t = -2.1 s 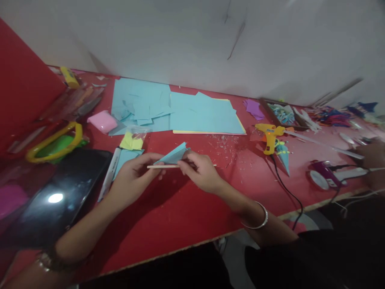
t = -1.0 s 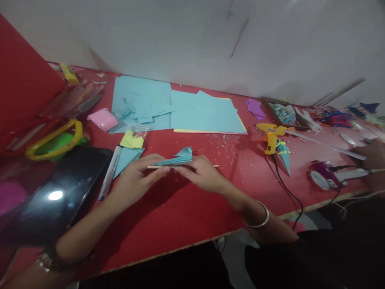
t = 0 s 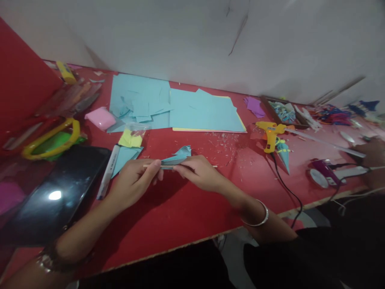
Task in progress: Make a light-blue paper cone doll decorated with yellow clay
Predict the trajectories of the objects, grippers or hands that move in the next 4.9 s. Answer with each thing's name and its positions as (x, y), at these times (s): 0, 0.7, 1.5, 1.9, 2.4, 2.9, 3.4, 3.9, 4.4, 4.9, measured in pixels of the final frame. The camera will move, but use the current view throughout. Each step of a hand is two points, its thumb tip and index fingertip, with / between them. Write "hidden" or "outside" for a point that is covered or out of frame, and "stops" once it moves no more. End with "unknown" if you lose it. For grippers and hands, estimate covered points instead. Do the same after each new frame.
thin wooden stick: (180, 167) (186, 170) (187, 173) (194, 172) (192, 173) (191, 175) (190, 175) (190, 175) (190, 173) (196, 168)
stack of light-blue paper triangles: (172, 161) (173, 167) (174, 171) (172, 174) (175, 172) (173, 176) (173, 174) (175, 173) (174, 173) (171, 172)
left hand: (162, 160)/(160, 183) (166, 159)/(164, 187) (166, 169)/(154, 184) (168, 164)/(157, 186) (168, 167)/(158, 188) (168, 167)/(158, 187) (169, 169)/(157, 189) (171, 172)/(164, 181) (169, 174)/(153, 188) (171, 168)/(156, 190)
right hand: (173, 167)/(172, 175) (170, 172)/(165, 166) (171, 175)/(170, 177) (178, 171)/(175, 175) (171, 177)/(170, 179) (168, 176)/(171, 176) (166, 179)/(171, 178) (169, 177)/(176, 182) (168, 178)/(173, 179) (169, 172)/(178, 173)

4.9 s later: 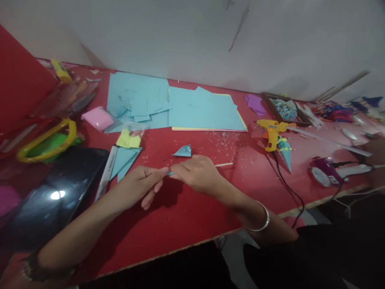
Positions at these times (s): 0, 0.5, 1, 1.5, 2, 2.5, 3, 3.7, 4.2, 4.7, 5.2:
thin wooden stick: (196, 169) (200, 166) (201, 166) (200, 163) (206, 144) (199, 138) stops
stack of light-blue paper triangles: (170, 173) (168, 171) (167, 173) (175, 168) (171, 159) (172, 170) (172, 171) (166, 179) (169, 177) (170, 180) (170, 175)
left hand: (171, 169)/(156, 191) (169, 164)/(151, 190) (165, 163)/(151, 190) (168, 172)/(153, 187) (161, 169)/(160, 171) (153, 168)/(168, 164) (167, 175)/(169, 164) (163, 169)/(168, 170) (165, 173)/(171, 171) (165, 175)/(168, 175) (166, 171)/(169, 171)
right hand: (169, 173)/(178, 174) (169, 171)/(174, 169) (166, 172)/(172, 168) (181, 173)/(181, 170) (210, 149)/(208, 157) (171, 174)/(167, 164) (175, 164)/(171, 163) (168, 180)/(169, 168) (172, 169)/(174, 171) (171, 172)/(168, 175) (175, 167)/(170, 168)

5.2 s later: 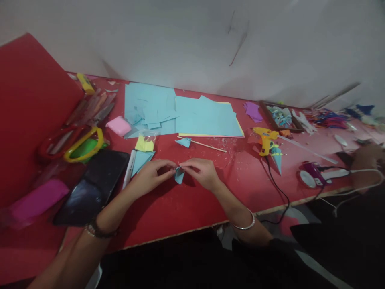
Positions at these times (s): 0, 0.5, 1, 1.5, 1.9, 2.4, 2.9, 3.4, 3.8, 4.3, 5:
stack of light-blue paper triangles: (179, 174) (183, 167) (185, 169) (182, 168) (183, 168) (185, 161) (183, 164) (176, 165) (176, 160) (172, 161) (171, 164)
left hand: (176, 170)/(178, 171) (174, 170)/(177, 162) (176, 172)/(179, 169) (176, 171)/(176, 163) (174, 168)/(176, 165) (173, 168)/(175, 171) (159, 155)/(161, 152) (177, 170)/(167, 171) (174, 163)/(171, 163) (167, 159)/(169, 156) (162, 157)/(165, 154)
right hand: (183, 167)/(179, 169) (189, 160)/(186, 161) (187, 161)/(184, 162) (187, 159)/(185, 161) (187, 160)/(184, 161) (194, 156)/(190, 157) (192, 161)/(195, 163) (185, 165)/(189, 169) (183, 170)/(185, 173) (183, 163)/(186, 169) (190, 142)/(185, 142)

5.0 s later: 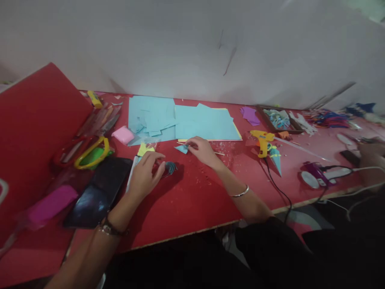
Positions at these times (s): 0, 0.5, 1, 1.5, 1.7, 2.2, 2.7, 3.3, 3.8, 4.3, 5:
curled stack of light-blue paper triangles: (182, 149) (176, 153) (182, 160) (182, 160) (182, 159) (184, 163) (176, 165) (176, 164) (182, 162) (180, 164) (178, 165)
left hand: (163, 162)/(166, 159) (161, 158)/(165, 158) (169, 155)/(169, 158) (166, 154)/(167, 157) (167, 155)/(168, 156) (175, 162)/(177, 156) (168, 158)/(172, 153) (169, 159)/(170, 154) (170, 161)/(173, 157) (168, 161)/(170, 163) (170, 162)/(171, 160)
right hand: (189, 147)/(185, 147) (180, 151)/(179, 143) (183, 152)/(179, 150) (179, 154)/(181, 153) (181, 152)/(181, 152) (182, 153)/(184, 152) (182, 155)/(183, 160) (183, 157)/(182, 161) (189, 153)/(188, 158) (186, 153)/(186, 159) (184, 154)/(184, 160)

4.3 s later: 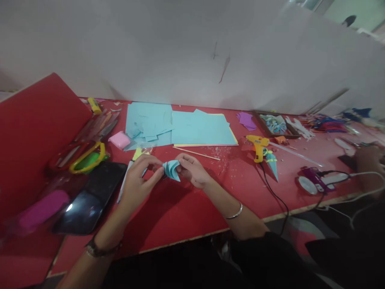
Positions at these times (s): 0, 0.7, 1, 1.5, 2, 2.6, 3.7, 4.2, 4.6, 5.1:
curled stack of light-blue paper triangles: (172, 169) (170, 170) (171, 170) (172, 167) (171, 169) (172, 170) (167, 168) (169, 180) (166, 187) (164, 190)
left hand: (161, 167)/(162, 168) (162, 167)/(163, 166) (161, 166)/(163, 169) (160, 167)/(163, 165) (161, 167)/(163, 161) (160, 168)/(162, 170) (151, 166)/(151, 167) (159, 178)/(157, 181) (158, 180)/(158, 182) (155, 181)/(154, 182)
right hand: (178, 159)/(179, 164) (176, 159)/(177, 165) (176, 159)/(178, 166) (181, 157)/(182, 164) (179, 157)/(180, 166) (178, 158)/(179, 166) (179, 155)/(185, 167) (172, 169)/(167, 167) (167, 180)/(163, 182) (167, 181)/(162, 178)

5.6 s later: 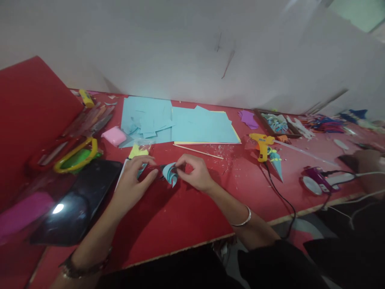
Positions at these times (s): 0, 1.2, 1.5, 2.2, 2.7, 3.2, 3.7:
stack of light-blue paper triangles: hidden (169, 187) (170, 184) (173, 177) (174, 176) (175, 175) (176, 173)
curled stack of light-blue paper triangles: (170, 173) (176, 173) (176, 177) (179, 175) (180, 173) (184, 165) (185, 163)
left hand: (156, 169)/(156, 167) (161, 176)/(166, 181) (161, 174)/(166, 180) (168, 184)/(167, 186) (172, 185)/(168, 187) (173, 184)/(170, 190) (167, 181)/(169, 186)
right hand: (175, 169)/(177, 170) (183, 171)/(185, 173) (183, 175)/(186, 179) (185, 175)/(189, 178) (187, 174)/(189, 177) (189, 168)/(191, 172) (190, 165)/(189, 168)

